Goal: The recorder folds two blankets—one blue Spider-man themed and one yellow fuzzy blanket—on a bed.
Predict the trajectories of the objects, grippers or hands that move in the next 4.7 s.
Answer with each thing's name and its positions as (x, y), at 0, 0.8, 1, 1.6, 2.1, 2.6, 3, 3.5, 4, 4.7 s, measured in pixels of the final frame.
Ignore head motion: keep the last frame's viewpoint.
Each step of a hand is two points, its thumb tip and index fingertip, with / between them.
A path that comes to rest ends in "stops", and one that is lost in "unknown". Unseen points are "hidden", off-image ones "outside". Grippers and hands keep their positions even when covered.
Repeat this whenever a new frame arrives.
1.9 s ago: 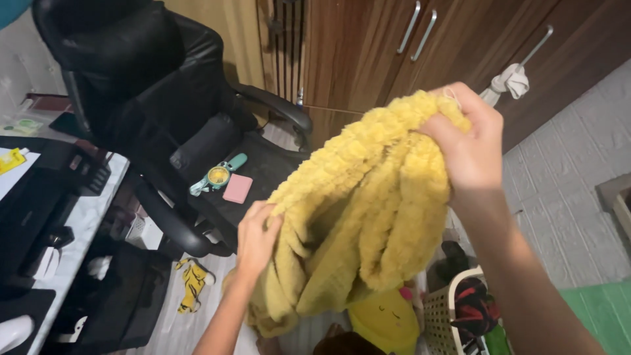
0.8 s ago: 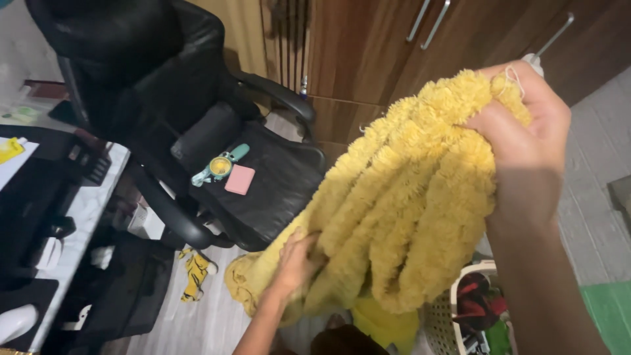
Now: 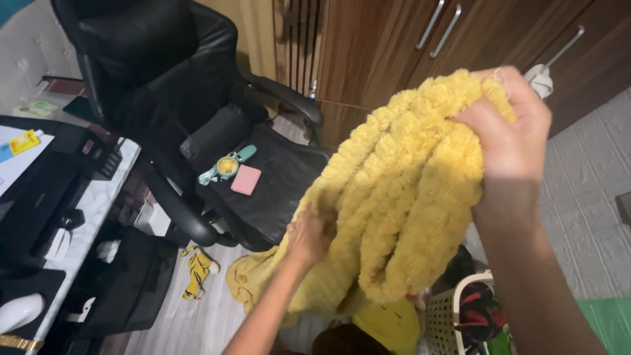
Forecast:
yellow fuzzy blanket: (389, 197) (408, 202) (406, 195) (361, 205) (320, 234) (331, 222) (333, 220) (334, 233) (337, 200) (311, 252)
left hand: (330, 234)/(331, 220) (298, 234)/(296, 229) (249, 207)/(245, 198) (343, 137)/(332, 148) (328, 216)/(318, 198) (273, 220)/(265, 209) (276, 220)/(254, 201) (251, 233)/(248, 221) (180, 176)/(188, 158) (305, 233)/(298, 211)
right hand: (464, 107)/(459, 96) (516, 103)/(519, 99) (557, 107)/(563, 95) (402, 160)/(403, 113) (349, 167)/(347, 158) (391, 147)/(395, 139) (403, 149)/(407, 142) (393, 168)/(397, 158) (494, 122)/(517, 102) (330, 200)/(331, 191)

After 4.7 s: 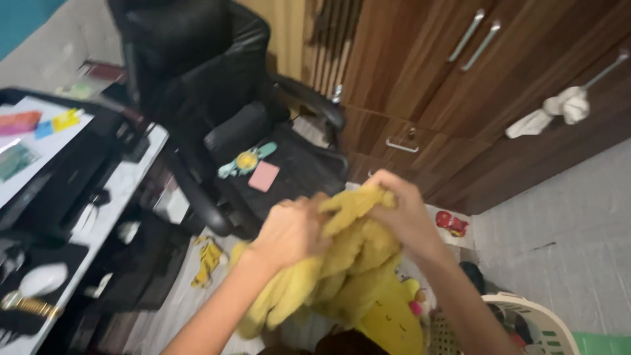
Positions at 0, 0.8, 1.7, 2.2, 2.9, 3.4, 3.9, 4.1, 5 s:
yellow fuzzy blanket: (335, 261) (375, 235) (386, 245) (376, 240) (372, 228) (405, 246) (424, 253) (423, 256) (348, 262)
left hand: (329, 241)/(324, 218) (261, 238)/(272, 225) (329, 281)/(328, 260) (267, 230)/(267, 213) (236, 194)/(223, 186) (308, 241)/(314, 227) (327, 249)/(340, 230) (317, 233)/(325, 220) (377, 217)/(395, 194)
right hand: (360, 210)/(361, 202) (458, 178)/(464, 167) (451, 187)/(456, 176) (460, 187)/(468, 176) (483, 192)/(493, 179) (493, 199)/(504, 185) (504, 209)/(515, 197) (515, 211)/(526, 200) (379, 229)/(386, 185)

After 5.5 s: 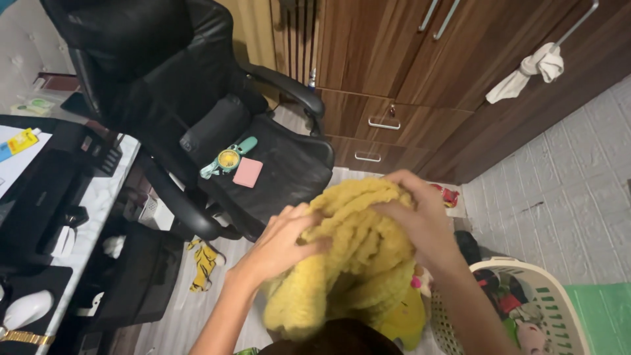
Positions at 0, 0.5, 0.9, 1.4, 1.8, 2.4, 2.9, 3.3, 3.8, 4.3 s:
yellow fuzzy blanket: (350, 251) (358, 242) (381, 238) (379, 229) (366, 230) (375, 243) (362, 243) (365, 243) (363, 237) (346, 215)
left hand: (328, 245)/(322, 226) (293, 231)/(292, 217) (280, 259)/(280, 244) (230, 228)/(229, 220) (215, 233)/(222, 237) (215, 260)/(210, 253) (201, 257)/(198, 253) (204, 249)/(201, 241) (214, 236)/(206, 228) (192, 195)/(189, 185)
right hand: (377, 205)/(378, 191) (409, 194)/(413, 180) (450, 187)/(457, 171) (463, 183)/(472, 167) (473, 179)/(481, 165) (469, 188)/(479, 173) (457, 192)/(466, 177) (454, 193)/(463, 178) (450, 190)/(457, 177) (431, 140)/(443, 125)

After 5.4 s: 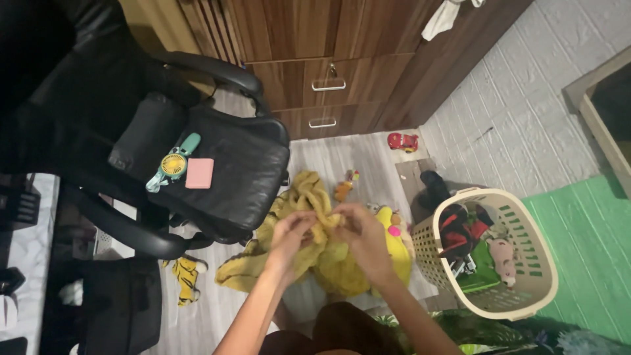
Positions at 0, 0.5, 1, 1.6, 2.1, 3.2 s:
yellow fuzzy blanket: (301, 237) (305, 240) (316, 242) (314, 243) (313, 244) (484, 143)
left hand: (312, 221)/(316, 216) (310, 217)/(315, 208) (320, 217)/(315, 201) (322, 213)/(324, 206) (343, 232)/(346, 203) (385, 146)/(391, 109)
right hand: (337, 233)/(338, 213) (332, 224)/(325, 211) (332, 207)/(325, 192) (334, 227)/(336, 208) (353, 229)/(359, 206) outside

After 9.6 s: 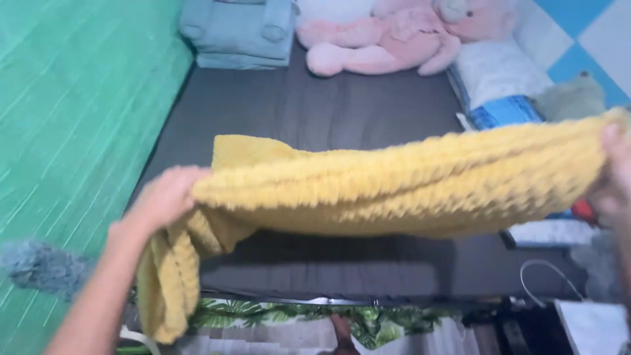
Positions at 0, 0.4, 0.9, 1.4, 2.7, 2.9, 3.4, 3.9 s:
yellow fuzzy blanket: (365, 187) (347, 223) (334, 210) (322, 189) (307, 159) (312, 158) (329, 175) (343, 180)
left hand: (195, 191)/(211, 176) (235, 282)/(244, 266) (244, 212)/(250, 191) (261, 182)/(240, 164) (238, 148)/(240, 147) (230, 131)/(222, 123) (231, 195)/(235, 196) (241, 190)/(247, 192)
right hand: outside/(613, 129) (543, 243)/(530, 247) (488, 220)/(480, 226) (429, 232)/(429, 221) (300, 162)/(308, 150) (296, 156)/(306, 145) (333, 202)/(342, 200) (336, 235)/(345, 247)

